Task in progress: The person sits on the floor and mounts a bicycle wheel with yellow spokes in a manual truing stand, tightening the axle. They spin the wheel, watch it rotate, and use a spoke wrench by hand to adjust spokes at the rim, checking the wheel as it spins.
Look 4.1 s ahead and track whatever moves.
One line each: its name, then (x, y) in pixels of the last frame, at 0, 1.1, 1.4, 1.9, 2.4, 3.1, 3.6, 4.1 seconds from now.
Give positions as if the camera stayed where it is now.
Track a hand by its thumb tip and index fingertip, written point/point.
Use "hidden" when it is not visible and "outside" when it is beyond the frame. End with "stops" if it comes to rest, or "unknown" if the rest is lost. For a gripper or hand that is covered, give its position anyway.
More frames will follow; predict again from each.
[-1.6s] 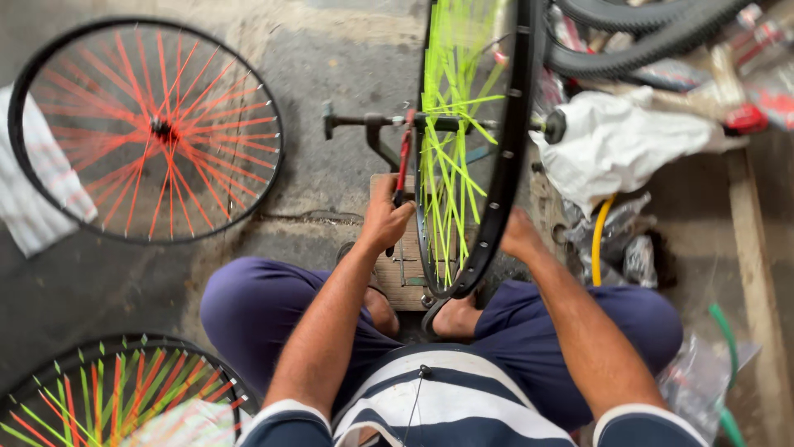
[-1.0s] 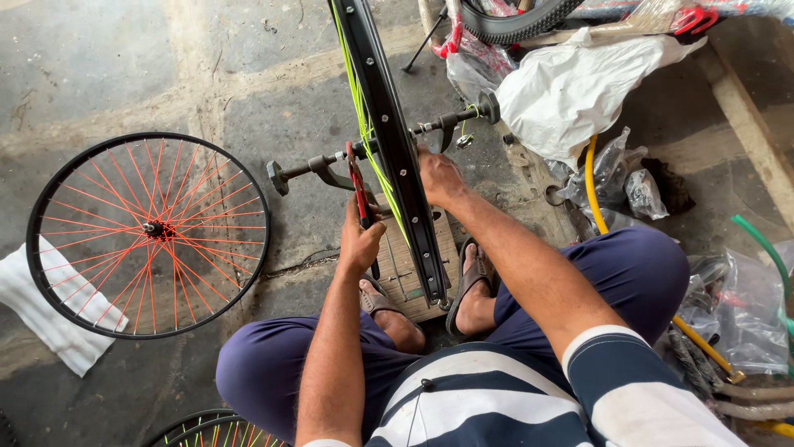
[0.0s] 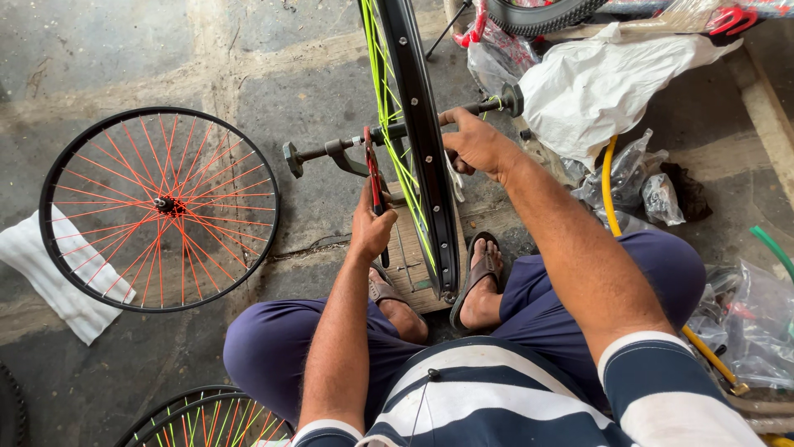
red-handled pliers: (373, 176) (358, 241) (365, 239) (404, 251) stops
left hand: (393, 212)/(379, 173) (381, 240)/(360, 248) (387, 240)/(365, 248) (401, 240)/(382, 241) (347, 195)/(333, 192) (327, 129)/(313, 138) stops
right hand: (431, 138)/(434, 129) (440, 261)/(441, 255) (442, 262)/(442, 244) (437, 256)/(437, 250) (447, 247)/(444, 224) (484, 89)/(496, 80) (485, 89)/(495, 84) (489, 86)/(496, 82)

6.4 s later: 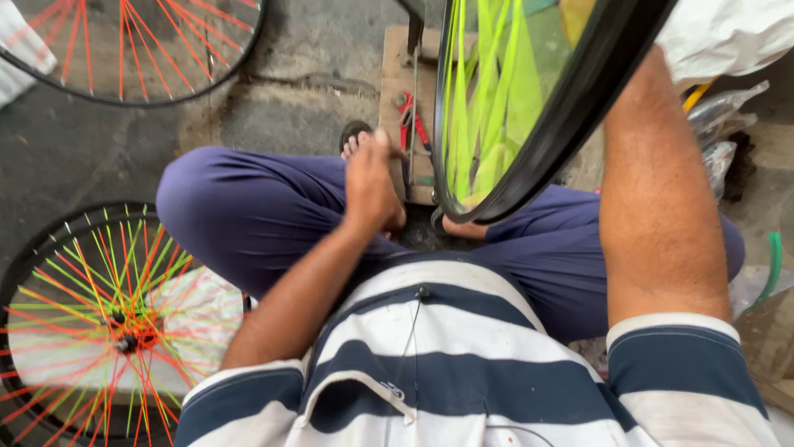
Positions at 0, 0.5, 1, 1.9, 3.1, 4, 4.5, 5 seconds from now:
black bicycle wheel with neon yellow spokes: hidden hidden (526, 94) (526, 94) (526, 94) (526, 94) (526, 94) (564, 72)
left hand: (384, 131)/(402, 148) (425, 205)/(422, 186) (442, 209)/(443, 179) (442, 204)/(441, 186) (458, 227)/(447, 189) (443, 208)/(446, 192) (461, 104)/(448, 75) (481, 135)/(466, 112)

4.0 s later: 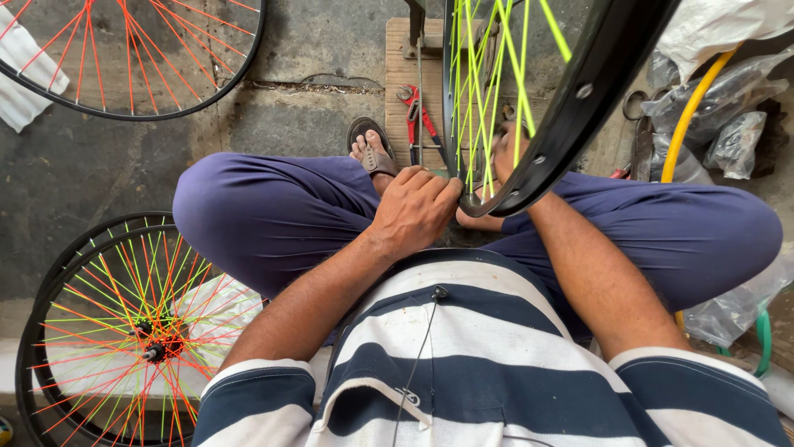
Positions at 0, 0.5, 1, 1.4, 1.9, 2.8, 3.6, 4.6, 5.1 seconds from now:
black bicycle wheel with neon yellow spokes: (533, 81) (533, 81) (575, 53) (566, 97) (567, 86) (578, 61) (578, 59) (584, 72) (573, 66)
round metal spoke wrench: hidden hidden hidden hidden hidden (510, 143) (501, 142) (485, 153) (483, 155)
left hand: (455, 203)/(458, 186) (469, 94)/(453, 66) (491, 125)/(474, 102) (463, 85)/(460, 90) (460, 79)/(457, 85) (468, 92)/(466, 90) (473, 100)/(475, 95) (486, 130)/(485, 118) (488, 157)/(498, 140)
right hand: (485, 122)/(489, 115) (453, 163)/(460, 151) (478, 216)/(478, 205) (459, 197)/(460, 179) (465, 183)/(460, 161) (501, 144)/(500, 131) (500, 146)/(494, 133) (488, 156)/(495, 141) (494, 165)/(499, 145)

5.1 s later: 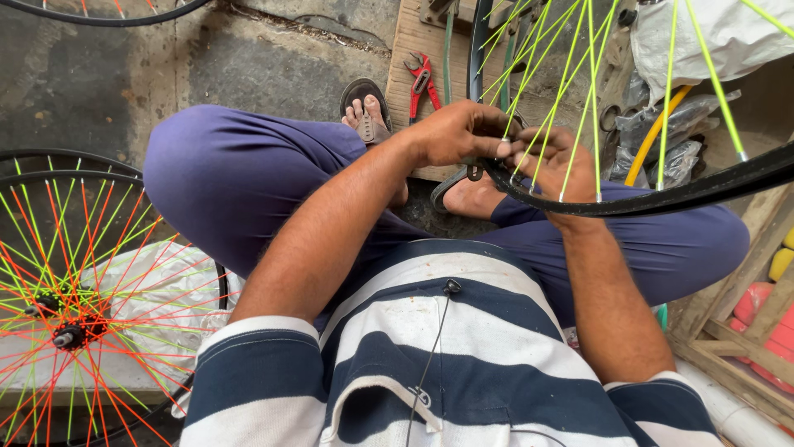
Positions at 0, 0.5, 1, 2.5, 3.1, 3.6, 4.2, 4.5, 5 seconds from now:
black bicycle wheel with neon yellow spokes: (614, 75) (615, 62) (653, 12) (642, 48) (630, 70) (633, 65) (629, 76) (654, 35) outside
round metal spoke wrench: (506, 147) (519, 154) (534, 163) (528, 173) (515, 167) (540, 177) (503, 155) (494, 157) (486, 145)
left hand: (515, 150)/(521, 134) (515, 139)/(496, 115) (541, 175)/(548, 163) (527, 176)/(550, 154) (536, 178)/(526, 141) (536, 186)/(564, 162) (513, 173)/(503, 141) (509, 164)/(490, 149) (495, 149)/(473, 124)
right hand: (517, 159)/(524, 140) (492, 176)/(505, 167) (527, 196)/(541, 190) (559, 206)/(576, 197) (508, 197)/(517, 191) (532, 202)/(545, 200) (533, 204)/(542, 203) (518, 208)/(531, 199) (498, 193)/(501, 178)

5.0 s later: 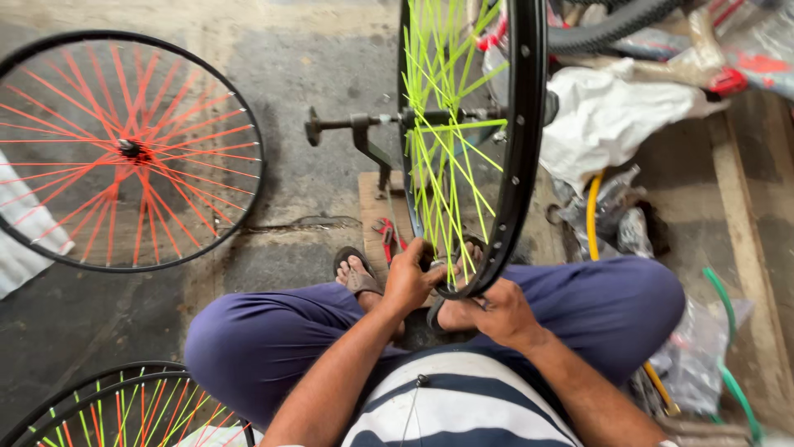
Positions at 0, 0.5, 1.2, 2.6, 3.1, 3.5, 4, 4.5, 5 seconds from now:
black bicycle wheel with neon yellow spokes: (469, 122) (473, 112) (452, 109) (457, 119) (457, 137) (471, 195) (478, 202) (501, 181) (518, 176)
round metal spoke wrench: (445, 267) (439, 261) (442, 259) (440, 268) hidden hidden hidden (449, 254) (443, 246)
left hand: (453, 267)/(430, 255) (451, 259)/(440, 239) (441, 259)/(446, 249) (443, 276)/(449, 253) (424, 260)/(419, 240) (489, 289)/(474, 265) (442, 313)/(440, 293) (434, 205)/(422, 199) (436, 232)/(434, 222)
right hand: (462, 301)/(460, 288) (468, 301)/(462, 283) (462, 283)/(463, 273) (471, 299)/(465, 282) (430, 265)/(425, 247) (461, 238)/(458, 231) (465, 235)/(464, 228) (456, 250)/(450, 236) (446, 253)/(441, 237)

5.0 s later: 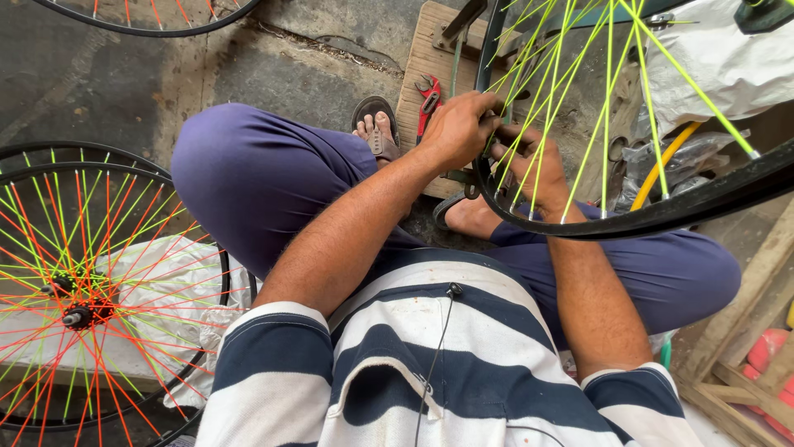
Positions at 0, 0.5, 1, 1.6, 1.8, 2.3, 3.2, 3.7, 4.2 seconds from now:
black bicycle wheel with neon yellow spokes: (614, 87) (622, 73) (651, 42) (630, 82) (625, 89) (626, 81) (631, 41) (623, 89) (621, 81)
round metal spoke wrench: (494, 139) (495, 152) (497, 166) (517, 187) (526, 196) (540, 195) (516, 182) (514, 153) (515, 161)
left hand: (496, 120)/(499, 106) (498, 156)/(493, 136) (496, 170)/(511, 165) (525, 184)/(513, 151) (525, 195)/(538, 181) (524, 189)/(558, 178) (519, 198)/(520, 169) (517, 136)/(515, 128) (506, 176)/(509, 151)
right hand: (494, 149)/(495, 128) (499, 175)/(510, 155) (505, 214)/(511, 198) (517, 219)/(528, 206) (549, 228)/(564, 216) (531, 224)/(541, 217) (538, 197)/(538, 172) (528, 176)/(531, 147) (513, 189)/(522, 162)

